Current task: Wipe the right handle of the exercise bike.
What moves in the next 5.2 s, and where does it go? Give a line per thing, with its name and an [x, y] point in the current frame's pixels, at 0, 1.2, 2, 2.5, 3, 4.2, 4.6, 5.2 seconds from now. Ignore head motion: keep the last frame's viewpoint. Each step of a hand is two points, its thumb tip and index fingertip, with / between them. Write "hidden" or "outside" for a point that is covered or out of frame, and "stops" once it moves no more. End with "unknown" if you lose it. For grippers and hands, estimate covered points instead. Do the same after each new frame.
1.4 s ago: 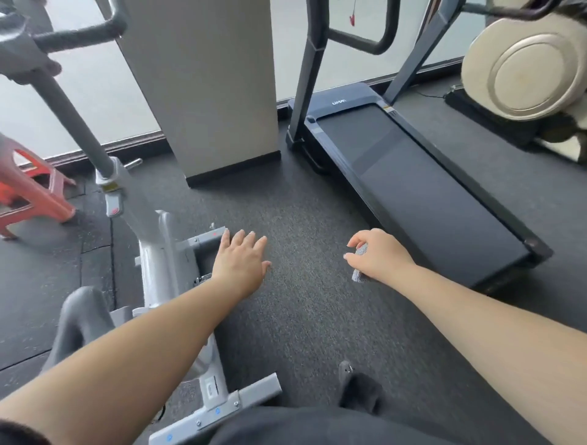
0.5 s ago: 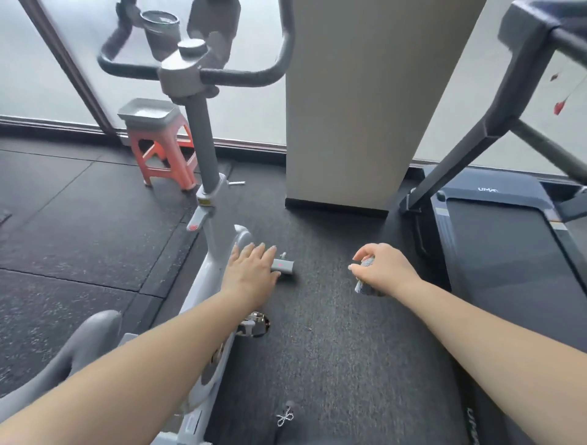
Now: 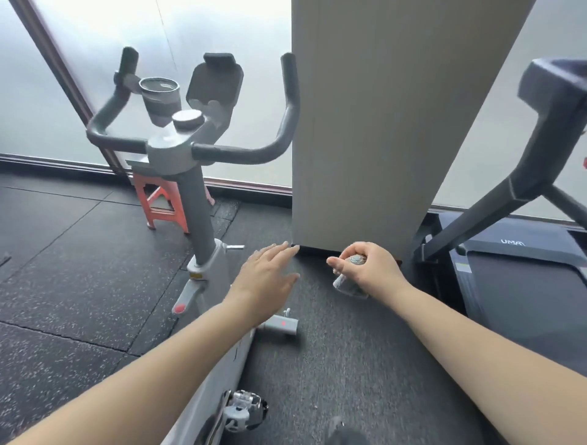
gray rag: [349, 277] [269, 86] [276, 52] [287, 68] [281, 50] [290, 102] [286, 114] [268, 138]
left hand: [297, 269]/[296, 239] [268, 93]/[270, 71] [285, 54]/[278, 43] [292, 80]/[290, 63] [288, 57]/[287, 37] [290, 109]/[301, 96] [284, 122]/[298, 108] [260, 145]/[279, 133]
right hand: [327, 259]/[342, 267] [260, 78]/[271, 73] [303, 72]/[295, 58] [302, 74]/[294, 56] [303, 76]/[295, 55] [297, 90]/[297, 66] [295, 99]/[299, 74] [283, 118]/[292, 92]

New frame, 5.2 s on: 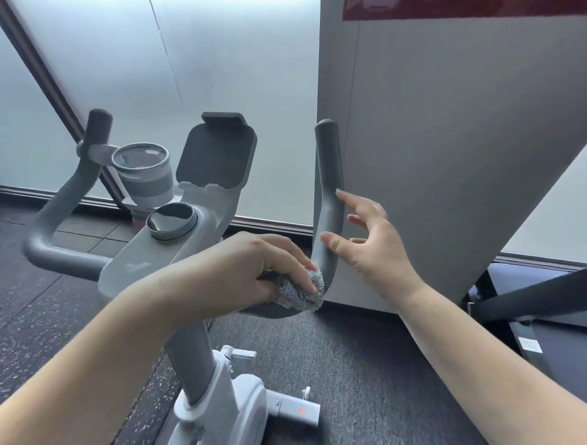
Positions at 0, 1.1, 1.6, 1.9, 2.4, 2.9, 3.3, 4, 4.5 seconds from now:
gray rag: [301, 288] [209, 294] [186, 283] [210, 292] [260, 272] [280, 199] [294, 142] [305, 194] [294, 239]
left hand: [284, 296]/[321, 284] [205, 316]/[221, 299] [178, 301]/[197, 286] [208, 308]/[223, 295] [266, 278]/[274, 262] [282, 187]/[287, 178] [292, 135]/[295, 124] [308, 189]/[309, 181] [300, 228]/[302, 224]
right hand: [322, 233]/[336, 188] [299, 268]/[325, 221] [299, 270]/[324, 222] [299, 270]/[324, 223] [312, 262]/[327, 223] [326, 222]/[335, 184] [332, 159]/[337, 124] [340, 180]/[336, 147] [338, 217]/[337, 185]

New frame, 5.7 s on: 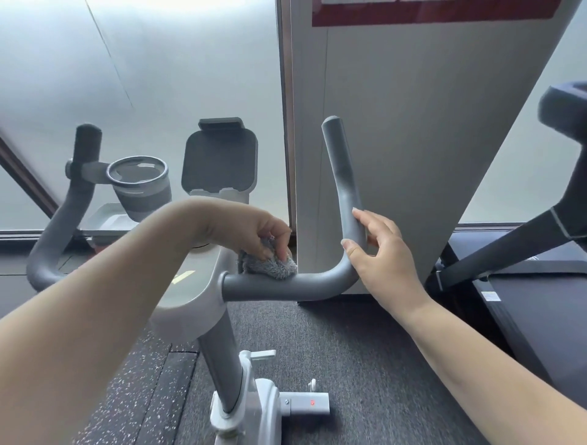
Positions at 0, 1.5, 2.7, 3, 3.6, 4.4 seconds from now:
gray rag: [269, 262] [345, 230] [254, 327] [260, 324] [312, 318] [372, 271]
left hand: [267, 258]/[282, 262] [313, 219]/[323, 204] [208, 284]/[219, 279] [221, 277]/[230, 272] [277, 277]/[288, 268] [354, 276]/[340, 259]
right hand: [345, 239]/[354, 208] [338, 242]/[344, 210] [252, 328]/[248, 309] [260, 323]/[254, 302] [315, 317]/[309, 297] [371, 265]/[359, 256]

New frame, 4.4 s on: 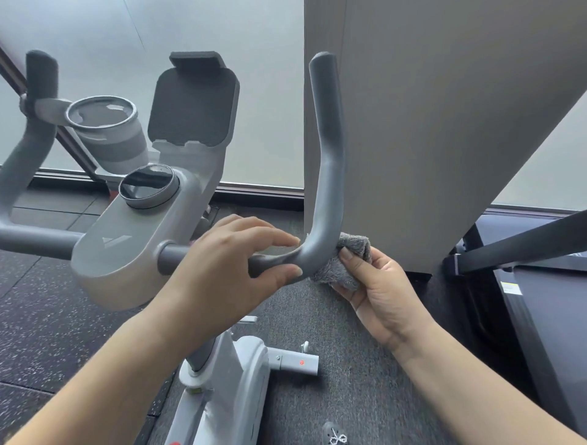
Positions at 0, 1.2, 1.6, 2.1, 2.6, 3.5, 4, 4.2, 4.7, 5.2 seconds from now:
gray rag: [342, 260] [357, 150] [347, 94] [336, 58] [353, 125] [349, 242] [316, 290] [280, 301] [220, 299] [189, 295]
left hand: [303, 268]/[299, 241] [346, 218]/[335, 165] [349, 217]/[334, 167] [348, 220]/[335, 167] [347, 220]/[331, 166] [255, 263]/[266, 233] [205, 270]/[211, 237] [193, 269]/[200, 240] [183, 267]/[193, 246] [171, 261]/[192, 240]
right hand: [340, 252]/[330, 239] [347, 147]/[342, 131] [336, 94]/[334, 78] [336, 75]/[334, 48] [348, 141]/[346, 111] [336, 250]/[342, 220] [310, 287]/[322, 259] [284, 299]/[292, 277] [218, 301]/[234, 276] [186, 292]/[189, 266]

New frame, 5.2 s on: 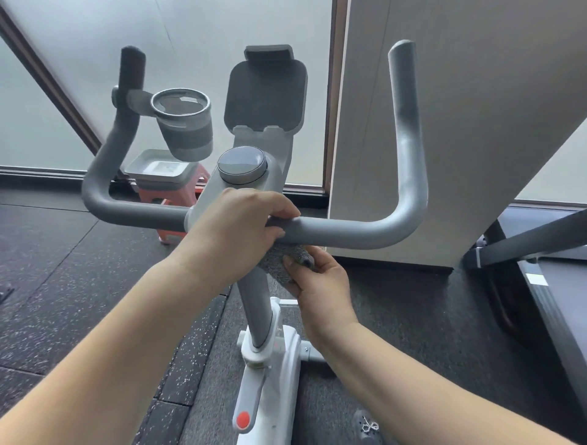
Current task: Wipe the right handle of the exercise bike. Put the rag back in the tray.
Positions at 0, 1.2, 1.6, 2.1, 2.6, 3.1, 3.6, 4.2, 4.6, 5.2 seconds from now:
gray rag: [284, 261] [435, 348] [491, 431] outside outside hidden hidden hidden hidden hidden
left hand: [279, 227]/[296, 209] [364, 365]/[351, 322] outside/[372, 406] outside outside unknown
right hand: [282, 259]/[283, 235] [416, 337]/[431, 324] [463, 408]/[488, 407] outside outside unknown

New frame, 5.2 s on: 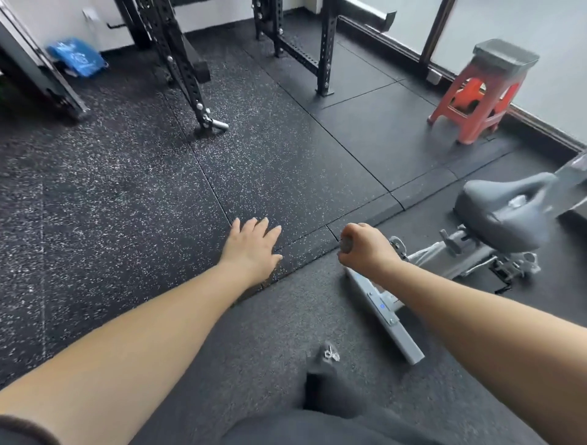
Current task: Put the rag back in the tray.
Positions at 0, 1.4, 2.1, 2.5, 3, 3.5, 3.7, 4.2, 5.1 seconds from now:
gray rag: [346, 244] [379, 80] [432, 40] [449, 28] [485, 21] outside outside outside outside
left hand: [282, 249]/[279, 220] [334, 69]/[343, 58] outside outside outside outside outside outside outside
right hand: [345, 253]/[344, 246] [372, 80]/[380, 80] [426, 39]/[433, 40] [444, 27]/[450, 29] [479, 20]/[485, 23] outside/[523, 0] outside outside [542, 1]/outside

